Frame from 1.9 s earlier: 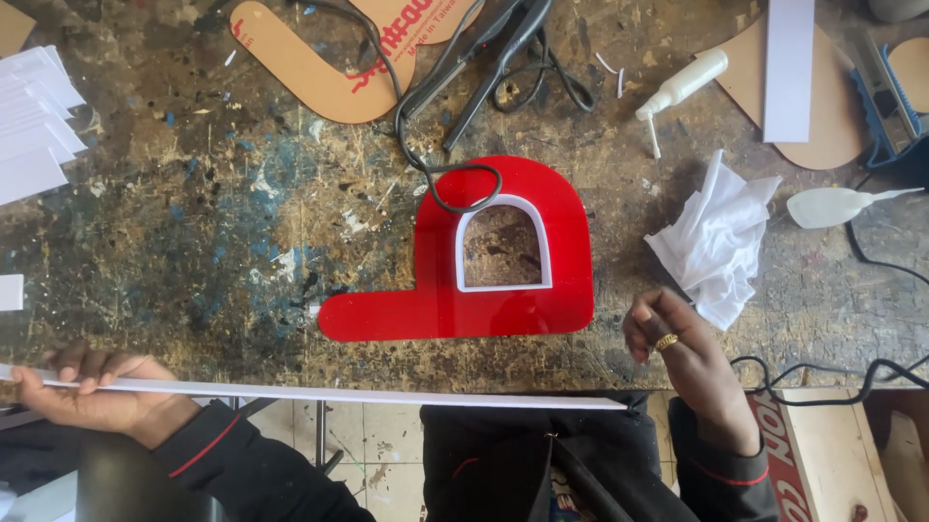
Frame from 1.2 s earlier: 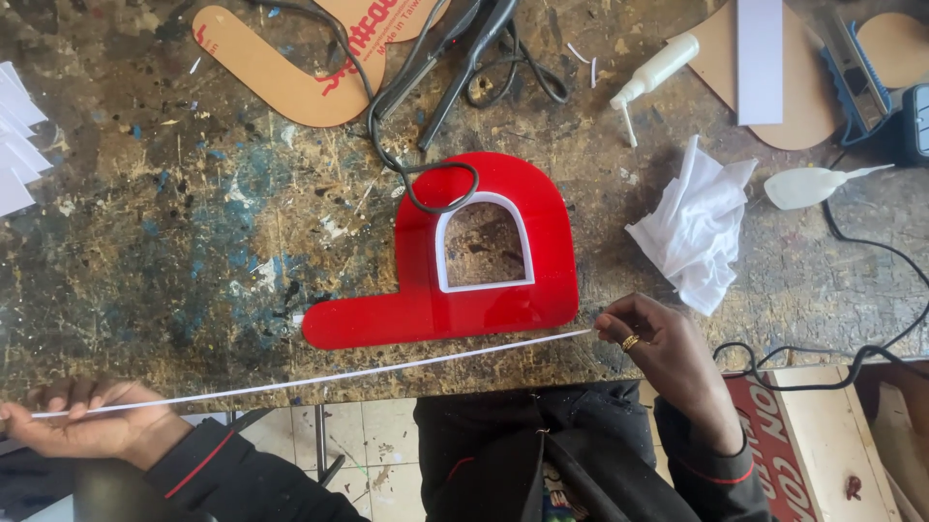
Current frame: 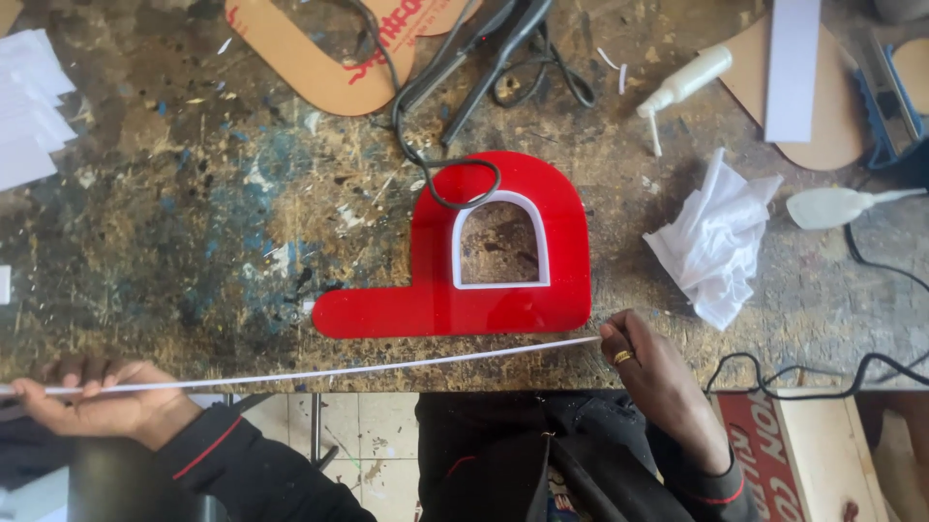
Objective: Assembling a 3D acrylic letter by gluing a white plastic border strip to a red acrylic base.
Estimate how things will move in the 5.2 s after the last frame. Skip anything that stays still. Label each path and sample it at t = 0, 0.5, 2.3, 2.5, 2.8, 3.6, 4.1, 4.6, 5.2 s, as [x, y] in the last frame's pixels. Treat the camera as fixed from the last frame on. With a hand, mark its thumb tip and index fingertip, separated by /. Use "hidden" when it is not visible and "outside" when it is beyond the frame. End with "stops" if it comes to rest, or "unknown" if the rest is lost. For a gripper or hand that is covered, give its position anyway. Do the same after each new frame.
long white plastic strip: [298, 376] [306, 374] hidden hidden [306, 188] [356, 275] [299, 279] [295, 289] [282, 310]
left hand: [25, 385]/[55, 388] [43, 382]/[78, 383] unknown
right hand: [605, 329]/[612, 350] [605, 326]/[607, 343] [540, 424]/[544, 398] [554, 405]/[555, 378] [611, 343]/[602, 320] [784, 271]/[741, 236] [682, 293]/[659, 290] [659, 328]/[635, 334] [593, 342]/[590, 366]

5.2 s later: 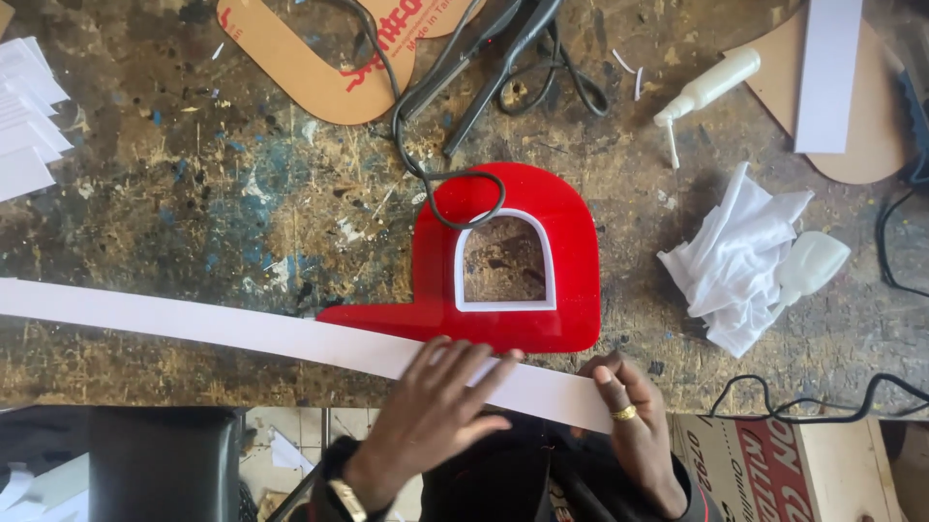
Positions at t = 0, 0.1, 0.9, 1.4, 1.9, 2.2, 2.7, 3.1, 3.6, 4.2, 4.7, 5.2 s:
long white plastic strip: [276, 335] [273, 335] [238, 377] [260, 379] [271, 368] [273, 365] [249, 355] [246, 353] [277, 358] [281, 361] [276, 373] [293, 357]
red acrylic letter: [483, 273] [483, 273] [496, 291] [523, 301] [519, 295] [520, 295] [539, 295] [543, 296] [554, 333] [477, 304] [479, 316] [593, 285]
left hand: [509, 424]/[512, 350] [519, 403]/[543, 358] [531, 441]/[543, 385] [517, 437]/[532, 384] [510, 428]/[533, 376] [510, 426]/[535, 374] [490, 383]/[515, 343] [491, 377]/[506, 324] [506, 373]/[520, 349] [478, 365]/[503, 326] [461, 395]/[503, 347] [472, 376]/[507, 328]
right hand: [598, 371]/[594, 394] [573, 374]/[577, 407] [573, 326]/[564, 318] [545, 384]/[548, 365] [573, 373]/[583, 294] [552, 380]/[576, 275] [637, 337]/[627, 292] [615, 342]/[625, 270] [640, 386]/[616, 322] [535, 416]/[537, 408] [585, 342]/[617, 275] [587, 387]/[609, 384]

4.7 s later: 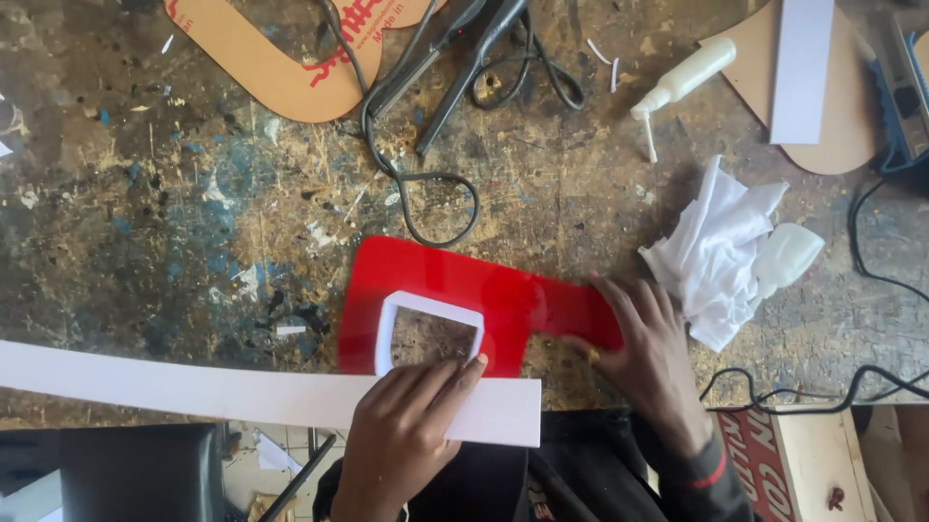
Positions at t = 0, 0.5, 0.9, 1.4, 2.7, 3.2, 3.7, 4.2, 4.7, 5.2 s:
long white plastic strip: [239, 394] [258, 376] [252, 369] [240, 334] [236, 297] [239, 301] [238, 302] [274, 346] [271, 340] [287, 340]
red acrylic letter: [457, 319] [571, 283] [596, 229] [608, 220] [615, 220] [613, 218] [610, 215] [603, 227] [578, 228] [572, 228]
left hand: [438, 405]/[479, 356] [449, 385]/[482, 335] [470, 371]/[482, 325] [468, 320]/[481, 293] [450, 291]/[453, 268] [444, 294]/[454, 274] [446, 295]/[454, 280] [522, 373]/[532, 365] [497, 370]/[515, 348] [494, 367]/[515, 342]
right hand: [564, 344]/[593, 276] [567, 389]/[588, 385] [536, 320]/[560, 268] [552, 324]/[561, 280] [574, 312]/[573, 285] [569, 308]/[569, 284] [569, 307]/[569, 284] [572, 327]/[604, 289] [613, 333]/[613, 279] [610, 356]/[640, 308]

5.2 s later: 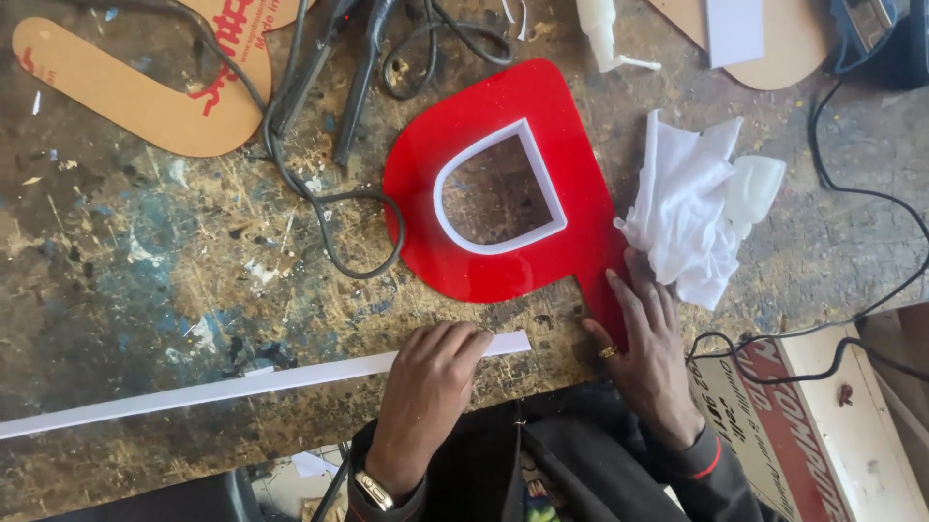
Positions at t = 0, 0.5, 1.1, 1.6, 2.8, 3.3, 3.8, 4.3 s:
long white plastic strip: [247, 386] [262, 406] [276, 415] [272, 396] [280, 381] [296, 378] stops
red acrylic letter: [523, 200] [482, 248] [475, 223] [467, 227] [466, 211] stops
left hand: [472, 360]/[487, 331] [521, 353]/[526, 340] [501, 301]/[509, 297] [503, 297]/[503, 294] [517, 280]/[511, 282] stops
right hand: [586, 325]/[607, 271] [602, 287]/[583, 251] [550, 310]/[568, 263] [548, 281]/[553, 238] [540, 285]/[564, 238] [554, 280]/[568, 241] [596, 267]/[579, 253] [588, 267]/[573, 257]

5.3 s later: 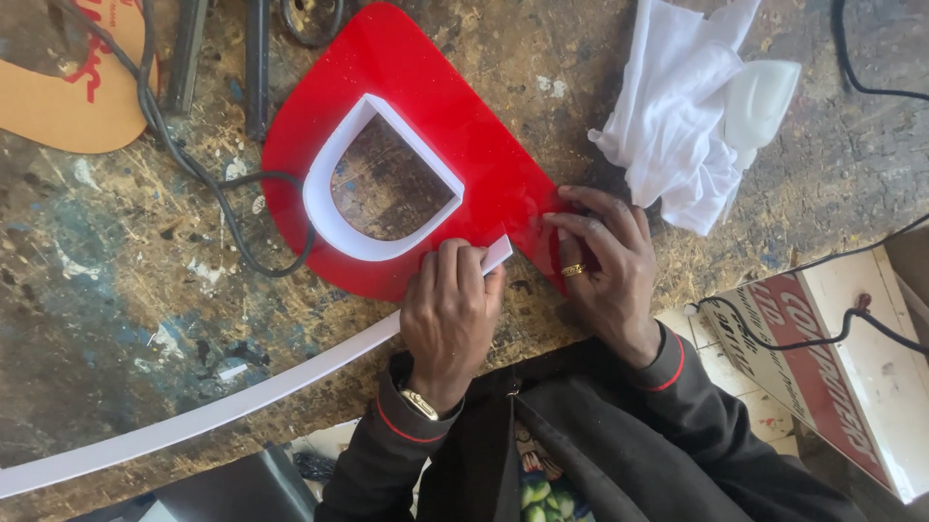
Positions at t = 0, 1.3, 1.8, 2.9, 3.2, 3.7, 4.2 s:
long white plastic strip: [254, 397] [235, 423] [237, 423] [249, 425] [253, 417] stops
flat translucent glue bottle: [759, 104] outside [660, 192] [618, 276] [606, 278] [612, 279] [613, 279]
left hand: [488, 248]/[480, 257] [490, 251]/[472, 272] [491, 255]/[482, 269] [456, 315]/[462, 307] [461, 301]/[452, 293] [456, 297]/[450, 299] [448, 297]/[448, 293]
right hand: [564, 227]/[544, 218] outside [738, 177]/[672, 166] [602, 272]/[636, 253] [584, 281]/[621, 261] [592, 282]/[623, 256] [593, 283]/[627, 259]

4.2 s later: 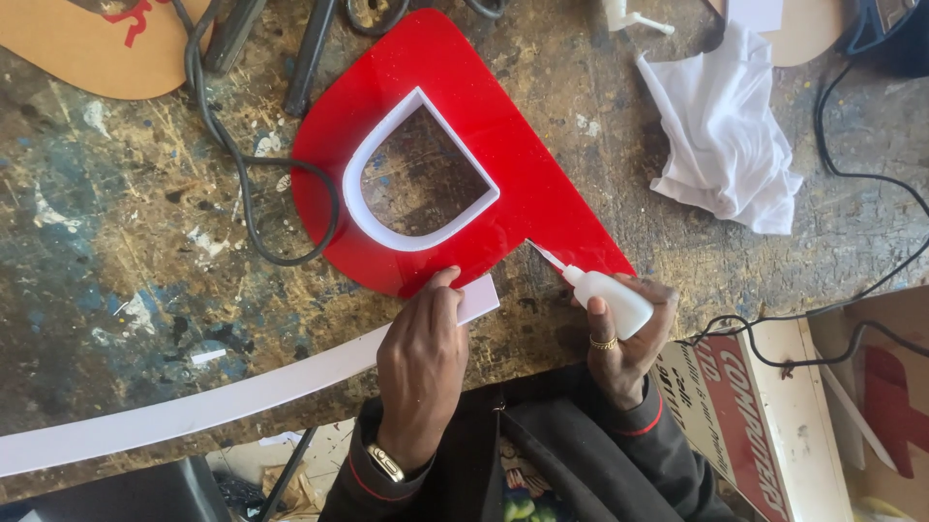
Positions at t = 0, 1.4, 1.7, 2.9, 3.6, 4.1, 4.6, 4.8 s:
long white plastic strip: [244, 397] [242, 399] [242, 396] [271, 372] [269, 379] stops
flat translucent glue bottle: [613, 303] [596, 309] [608, 304] [635, 247] stops
left hand: [455, 300]/[460, 295] [456, 296]/[458, 294] [454, 298]/[459, 295] [491, 262]/[495, 256] stops
right hand: [595, 304]/[625, 287] [574, 315]/[613, 291] [588, 304]/[622, 287] [617, 249]/[640, 227] stops

